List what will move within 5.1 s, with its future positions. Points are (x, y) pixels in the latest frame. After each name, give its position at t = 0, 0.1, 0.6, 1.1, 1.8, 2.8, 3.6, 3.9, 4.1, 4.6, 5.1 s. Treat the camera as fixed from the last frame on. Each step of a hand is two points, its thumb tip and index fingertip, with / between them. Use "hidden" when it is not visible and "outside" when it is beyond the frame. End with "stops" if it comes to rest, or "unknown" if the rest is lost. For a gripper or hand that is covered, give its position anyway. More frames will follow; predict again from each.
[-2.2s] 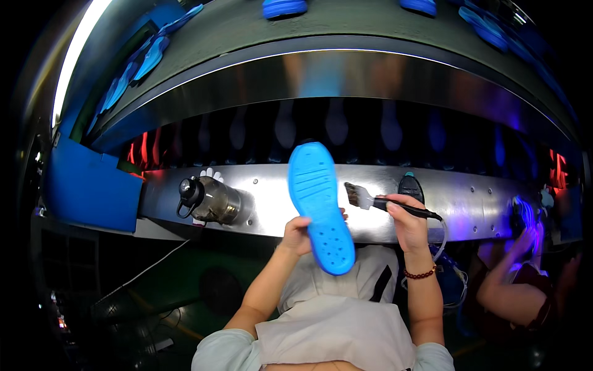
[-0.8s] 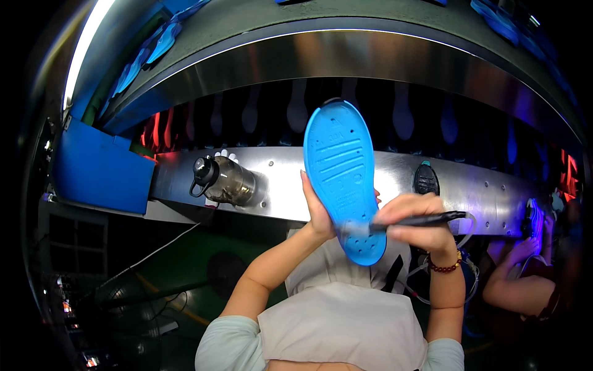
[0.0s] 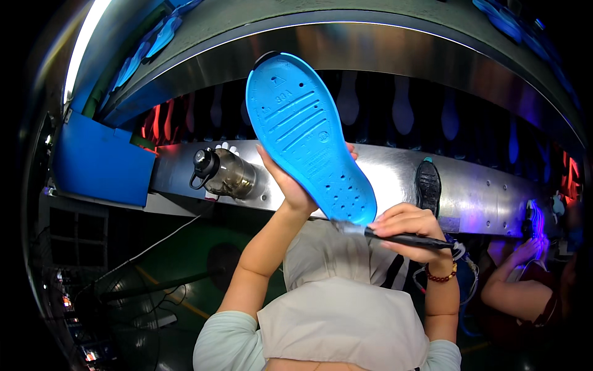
black-handled glue brush: (394, 237) (401, 222) (399, 234) (395, 252) (424, 215) (396, 211) (392, 250) (398, 217) (390, 234) (396, 228) (402, 258)
blue shoe sole: (310, 144) (311, 142) (388, 141) (387, 201) (365, 191) (343, 182) (317, 151) (346, 123) (357, 125) (374, 119) (389, 190)
left hand: (255, 146)/(331, 125) (256, 143)/(334, 123) (327, 181)/(359, 159) (361, 202)/(372, 200) (310, 174)/(340, 178) (300, 156)/(360, 151) (262, 129)/(330, 115) (296, 163)/(349, 137) (310, 158)/(346, 143) (309, 149)/(343, 134) (357, 169)/(377, 179)
right hand: (389, 243)/(385, 231) (398, 234)/(395, 220) (387, 245)/(381, 230) (391, 257)/(383, 249) (416, 222)/(413, 211) (385, 216)/(383, 201) (386, 254)/(383, 242) (398, 230)/(397, 213) (385, 240)/(382, 227) (385, 237)/(381, 225) (396, 256)/(386, 250)

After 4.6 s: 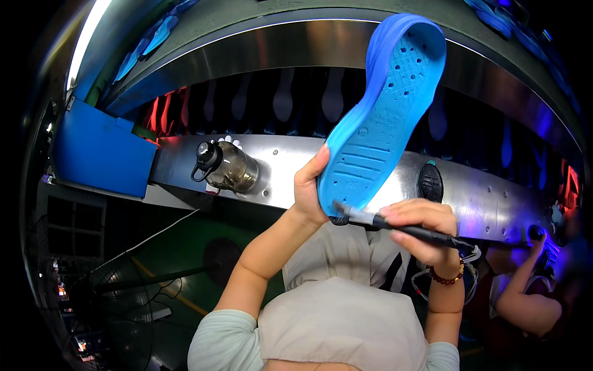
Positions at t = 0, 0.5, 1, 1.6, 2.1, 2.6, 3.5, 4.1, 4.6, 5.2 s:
black-handled glue brush: (400, 227) (404, 257) (422, 246) (416, 203) (412, 233) (424, 211) (439, 201) (399, 164) (416, 180) (411, 224)
blue shoe sole: (382, 121) (393, 190) (384, 207) (384, 177) (359, 152) (184, 16) stops
blue shoe sole: hidden hidden hidden outside outside outside (242, 105) (376, 188) (375, 194) (349, 159)
left hand: (318, 146)/(352, 133) (364, 168)/(382, 179) (363, 193)/(370, 198) (351, 170)/(372, 173) (297, 157)/(328, 153) outside (195, 158)/(257, 122) (344, 165)/(387, 169) (338, 162)/(389, 169) (297, 153)/(371, 141)
right hand: (389, 235)/(386, 224) (399, 255)/(389, 248) (418, 247)/(406, 242) (406, 207)/(399, 196) (410, 238)/(401, 226) (436, 215)/(425, 201) (440, 202)/(436, 191) (390, 163)/(392, 153) (403, 182)/(402, 170) (401, 232)/(398, 217)

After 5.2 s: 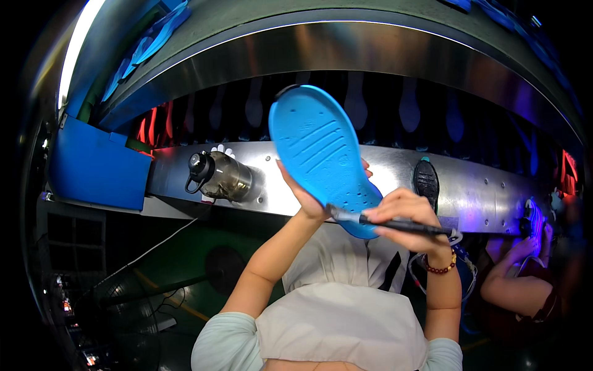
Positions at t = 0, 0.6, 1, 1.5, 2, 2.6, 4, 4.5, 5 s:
black-handled glue brush: (389, 223) (396, 218) (396, 206) (397, 251) (405, 236) (414, 215) (396, 236) (382, 237) (382, 238)
blue shoe sole: (324, 162) (305, 147) (327, 125) (392, 168) (380, 204) (358, 196) (310, 167) (353, 130) (361, 126)
left hand: (273, 161)/(345, 143) (244, 153)/(318, 121) (286, 165)/(352, 138) (338, 179)/(367, 174) (352, 193)/(369, 199) (302, 180)/(332, 181) (252, 143)/(325, 126) (303, 166)/(338, 146) (303, 154)/(341, 140)
right hand: (380, 232)/(374, 217) (387, 227)/(383, 214) (397, 213)/(392, 197) (385, 261)/(378, 250) (401, 244)/(391, 234) (413, 225)/(408, 213) (389, 251)/(384, 239) (379, 247)/(374, 232) (375, 252)/(369, 239)

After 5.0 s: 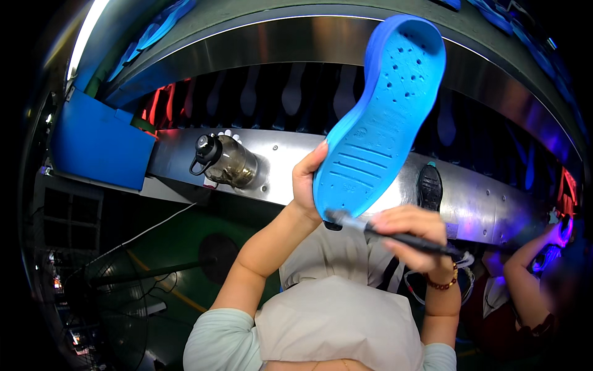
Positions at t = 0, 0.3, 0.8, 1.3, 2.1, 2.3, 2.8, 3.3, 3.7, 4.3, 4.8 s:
black-handled glue brush: (391, 233) (395, 245) (413, 237) (427, 220) (422, 155) (390, 184) (435, 211) (433, 206) (441, 205) (443, 195) (431, 166)
blue shoe sole: (380, 122) (399, 179) (382, 208) (364, 187) (365, 174) (365, 178) (313, 91) (185, 15) stops
blue shoe sole: hidden hidden hidden hidden hidden hidden outside outside outside (284, 126) (391, 196)
left hand: (321, 144)/(358, 134) (360, 163)/(384, 170) (365, 191)/(373, 203) (345, 177)/(356, 182) (349, 173)/(364, 174) (349, 169)/(369, 172) (235, 113)/(284, 99) outside outside (239, 162)/(287, 137) (357, 171)/(403, 180)
right hand: (383, 246)/(379, 233) (387, 252)/(381, 242) (412, 242)/(399, 238) (417, 228)/(413, 217) (413, 148)/(410, 148) (379, 176)/(389, 162) (459, 203)/(437, 205) (453, 208)/(437, 200) (443, 212)/(445, 200) (447, 198)/(445, 188) (422, 164)/(422, 155)

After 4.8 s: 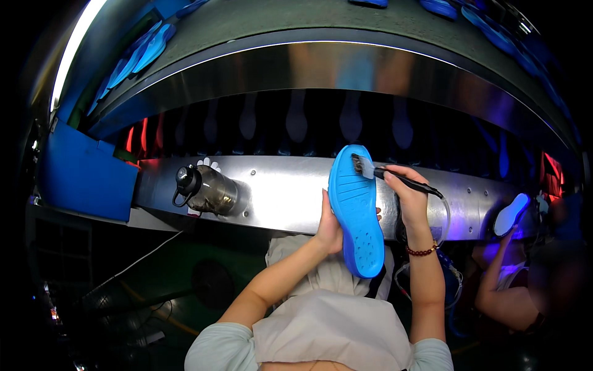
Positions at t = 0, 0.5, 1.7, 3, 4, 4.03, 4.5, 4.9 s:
black-handled glue brush: (394, 177) (379, 230) (389, 247) (396, 256) (407, 244) (404, 237) (364, 268) (381, 259)
blue shoe sole: (357, 211) (336, 204) (299, 174) (368, 227) (326, 199) (323, 195) (327, 196) (321, 187)
left hand: (323, 190)/(370, 193) (299, 183)/(350, 184) (243, 173)/(312, 146) (345, 218)/(357, 218) (278, 172)/(315, 173) (275, 169)/(315, 167) (294, 172)/(339, 172) (279, 162)/(335, 153)
right hand: (385, 176)/(384, 168) (373, 232)/(370, 222) (379, 248)/(375, 235) (387, 262)/(377, 255) (397, 246)/(393, 233) (396, 244)/(393, 231) (358, 262)/(355, 257) (369, 256)/(365, 244)

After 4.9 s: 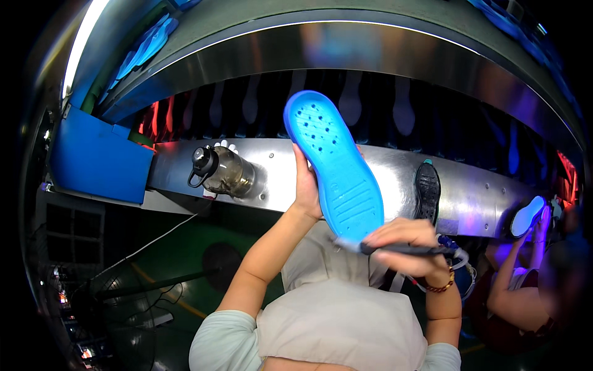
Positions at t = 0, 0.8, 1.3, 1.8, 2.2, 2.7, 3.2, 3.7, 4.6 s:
black-handled glue brush: (394, 249) (385, 247) (395, 240) (394, 255) (422, 247) (429, 219) (401, 204) (398, 188) (430, 210)
blue shoe sole: (335, 169) (360, 122) (371, 113) (403, 192) (387, 206) (369, 201) (379, 179) (368, 184) (186, 18)
left hand: (293, 142)/(351, 136) (312, 161)/(348, 143) (306, 150)/(347, 131) (365, 174)/(385, 179) (367, 189)/(377, 197) (348, 188)/(355, 190) (344, 172)/(364, 175) (344, 173)/(363, 176) outside
right hand: (382, 244)/(379, 231) (384, 247)/(385, 233) (392, 240)/(390, 228) (390, 259)/(379, 252) (412, 246)/(400, 239) (422, 228)/(414, 218) (398, 203)/(391, 196) (392, 183)/(401, 168) (437, 213)/(432, 200)

